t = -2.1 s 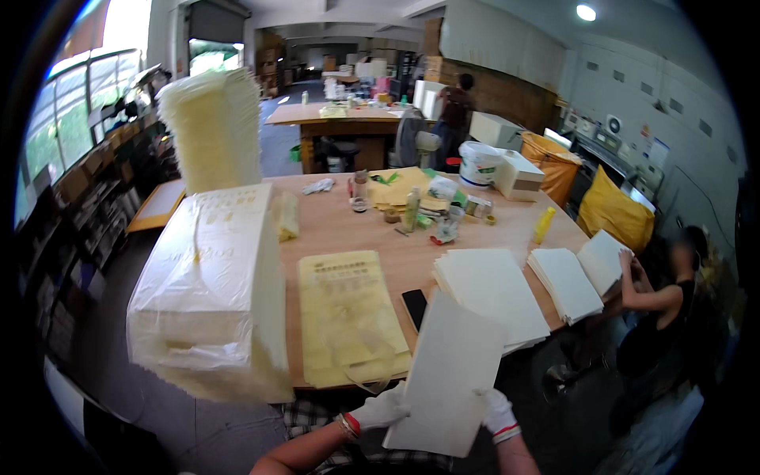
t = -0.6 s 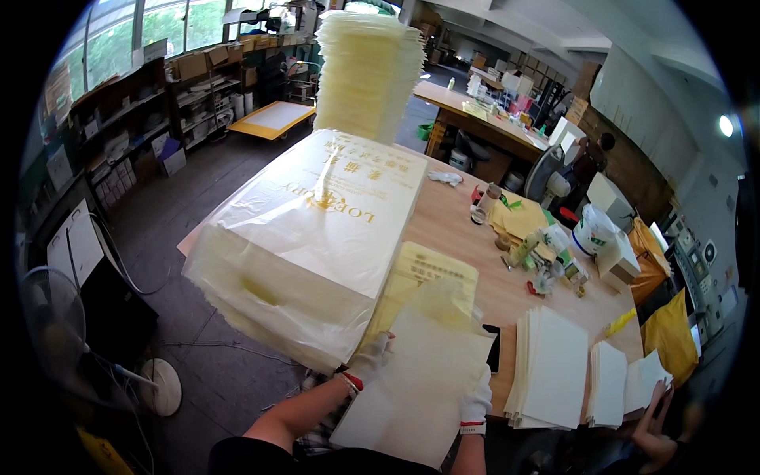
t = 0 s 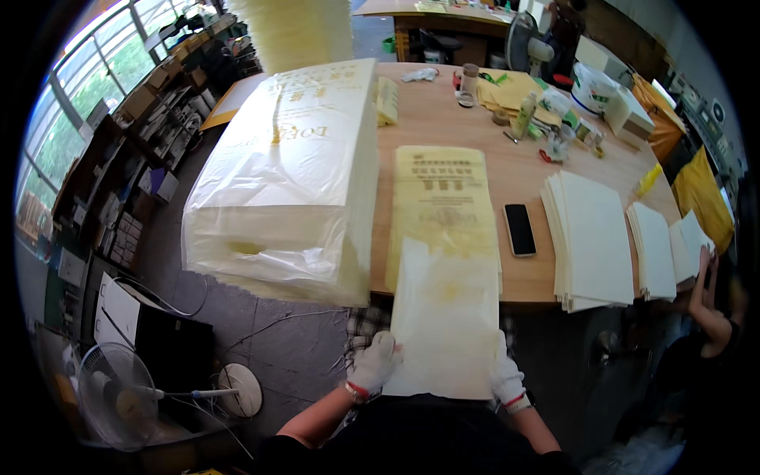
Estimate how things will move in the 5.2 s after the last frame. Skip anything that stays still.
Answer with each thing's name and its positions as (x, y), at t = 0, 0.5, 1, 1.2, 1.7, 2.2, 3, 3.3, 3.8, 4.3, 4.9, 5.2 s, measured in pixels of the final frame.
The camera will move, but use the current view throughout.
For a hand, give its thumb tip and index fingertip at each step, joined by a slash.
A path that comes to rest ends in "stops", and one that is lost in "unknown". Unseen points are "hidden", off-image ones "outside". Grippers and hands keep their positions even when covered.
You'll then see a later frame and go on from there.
white paper sheet: (444, 321) (445, 282) (431, 218) (345, 108) (293, 126) stops
translucent yellow printed plastic bag: (444, 267) (445, 294) (433, 237) (341, 130) (287, 138) stops
white paper sheet: (596, 237) (596, 237) (596, 237) (596, 237) (596, 237) (596, 237) (596, 237) (596, 237) (596, 237) (603, 240) (544, 307) (541, 300)
translucent yellow printed plastic bag: (442, 202) (442, 202) (442, 202) (442, 202) (442, 202) (450, 219) (452, 213) (442, 207) (445, 212) (446, 222) stops
left hand: (401, 350)/(393, 342) (383, 360)/(386, 358) (404, 338)/(405, 332) (225, 244)/(241, 252) (289, 290)/(290, 282) (451, 280)/(444, 274) (441, 248)/(435, 252) (435, 210)/(436, 206) (452, 237)/(449, 210) (483, 318)/(489, 307) (494, 343)/(493, 310) (488, 331)/(503, 300)
right hand: (486, 360)/(499, 332) (489, 378)/(492, 359) (456, 307)/(444, 295) (416, 229)/(403, 220) (385, 300)/(376, 293) (471, 358)/(465, 355) (452, 265)/(449, 262) (465, 263)/(476, 253) (464, 290)/(464, 277) (579, 277)/(586, 268) (548, 331)/(542, 322) (521, 330)/(531, 319)

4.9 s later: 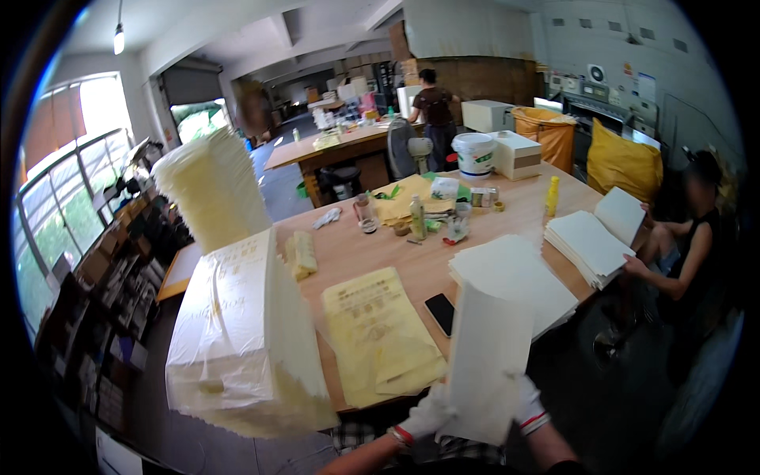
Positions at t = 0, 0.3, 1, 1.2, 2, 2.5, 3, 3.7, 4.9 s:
white paper sheet: (487, 362) (477, 359) (403, 397) (411, 396) (410, 414) (410, 411) (408, 409) (386, 396) (405, 415)
translucent yellow printed plastic bag: (378, 336) (378, 336) (380, 341) (382, 341) (384, 351) (384, 351) (388, 361) (383, 367) (393, 385)
left hand: (458, 412)/(445, 388) (444, 405)/(444, 376) (416, 401)/(416, 387) (374, 381)/(368, 371) (362, 419)/(359, 419) (364, 422)/(365, 424) (373, 446)/(369, 448) (364, 452)/(361, 451) (369, 457)/(367, 456)
right hand: (506, 377)/(498, 373) (476, 390)/(483, 377) (437, 372)/(447, 353) (444, 361)/(447, 345) (457, 411)/(456, 384) (451, 405)/(459, 382) (468, 426)/(469, 418) (406, 343)/(415, 340) (458, 438)/(455, 414)

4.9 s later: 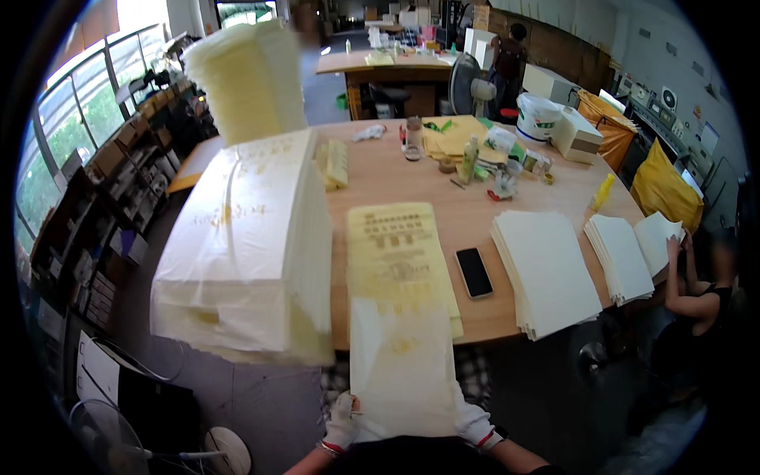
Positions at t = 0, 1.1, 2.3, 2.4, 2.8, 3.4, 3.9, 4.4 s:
white paper sheet: (404, 368) (353, 240) (243, 200) stops
translucent yellow printed plastic bag: (401, 332) (354, 259) (237, 214) stops
white paper sheet: (550, 270) (550, 270) (550, 270) (550, 270) (550, 270) (550, 270) (560, 267) (503, 349)
translucent yellow printed plastic bag: (398, 255) (398, 255) (403, 272) (405, 272) (397, 261) (402, 270) (404, 280) (404, 280)
left hand: (356, 405)/(355, 403) (304, 419)/(318, 394) (410, 320)/(403, 322) (409, 318)/(403, 320) (373, 265)/(379, 268) (392, 298)/(385, 277) (458, 368)/(460, 362) (466, 381)/(466, 351)
right hand: (449, 409)/(454, 383) (408, 346)/(396, 336) (448, 386)/(440, 387) (441, 382)/(434, 383) (431, 317)/(441, 305) (428, 341)/(429, 330) (541, 316)/(547, 304) (533, 368)/(526, 361)

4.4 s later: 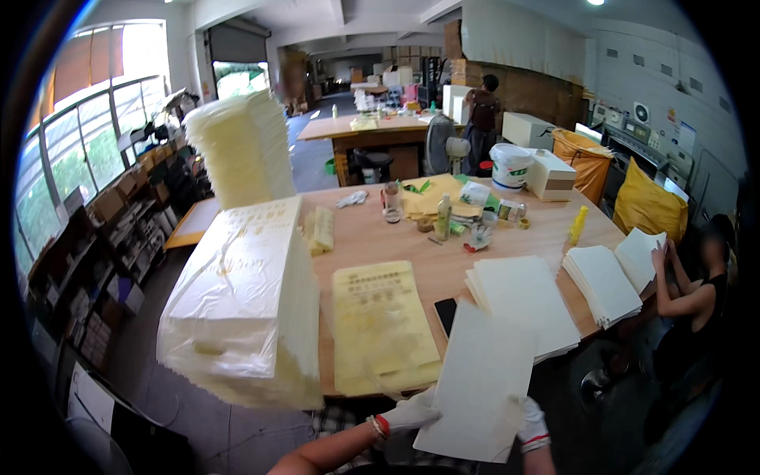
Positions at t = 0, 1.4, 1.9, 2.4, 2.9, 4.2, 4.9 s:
white paper sheet: (479, 382) (396, 394) (390, 409) (389, 382) (316, 302) (233, 260) (233, 260)
translucent yellow printed plastic bag: (380, 330) (392, 340) (390, 389) (389, 391) (317, 318) (228, 271) (228, 271)
translucent yellow printed plastic bag: hidden (359, 295) (359, 295) (359, 295) (359, 295) (380, 329) (391, 324)
left hand: (446, 415)/(445, 389) (355, 389)/(351, 379) (354, 461)/(350, 458) (351, 445)/(351, 445) (248, 396)/(267, 393) (388, 377)/(381, 378) (398, 371)/(392, 372)
right hand: (514, 397)/(508, 393) (441, 386)/(448, 359) (439, 446)/(445, 427) (452, 447)/(448, 433) (383, 365)/(371, 353) (423, 434)/(419, 436) (421, 415)/(419, 412)

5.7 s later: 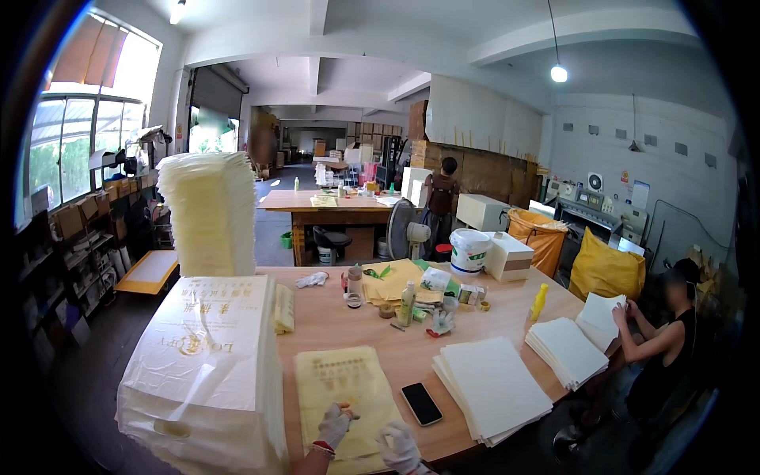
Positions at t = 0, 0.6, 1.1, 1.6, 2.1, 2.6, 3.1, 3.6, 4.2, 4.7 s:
white paper sheet: (495, 385) (495, 385) (503, 382) (452, 455) (466, 435) outside (367, 465) (376, 474) outside (370, 457)
translucent yellow printed plastic bag: (347, 404) (352, 418) (353, 413) (353, 413) (351, 411) (354, 413) (357, 418) (360, 414) (366, 472) (371, 467)
left hand: (347, 408)/(348, 404) (331, 447)/(320, 429) outside outside/(410, 467) (375, 444)/(364, 422) (414, 449)/(413, 438) (385, 461)/(383, 448) (330, 450)/(324, 443) outside outside
right hand: (374, 435)/(381, 426) (464, 442)/(473, 420) (488, 419)/(496, 401) (491, 457)/(480, 455) (453, 472)/(464, 456) outside (398, 456)/(418, 439) (414, 447)/(419, 424) outside outside

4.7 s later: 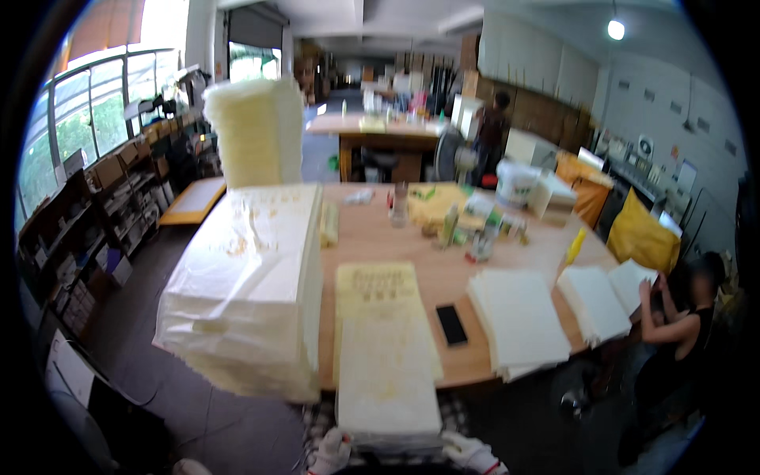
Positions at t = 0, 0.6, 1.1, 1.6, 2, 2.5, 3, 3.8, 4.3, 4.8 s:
white paper sheet: (386, 374) (286, 237) (233, 243) (231, 242) (224, 242) stops
translucent yellow printed plastic bag: (386, 386) (290, 259) (233, 256) (228, 254) (218, 254) stops
white paper sheet: (522, 318) (522, 318) (522, 318) (522, 318) (522, 318) (522, 318) (522, 318) (522, 318) (523, 325) (471, 385)
translucent yellow printed plastic bag: (379, 289) (379, 289) (379, 289) (379, 289) (379, 289) (388, 314) (376, 314) (376, 320) (377, 329) (377, 329)
left hand: (345, 440)/(345, 438) (207, 340)/(230, 352) (162, 323)/(164, 320) (162, 336)/(163, 332) (354, 414)/(355, 408) (385, 370)/(378, 371) (353, 323)/(358, 329) (372, 351)/(367, 331) (455, 389)/(461, 388) (432, 423)/(433, 394)
right hand: (446, 444)/(446, 430) (363, 337)/(354, 320) (309, 249)/(303, 252) (285, 294)/(294, 272) (404, 447)/(403, 442) (416, 427)/(410, 428) (401, 363)/(407, 355) (473, 369)/(484, 344) (493, 362)/(497, 360) (477, 400)/(467, 395)

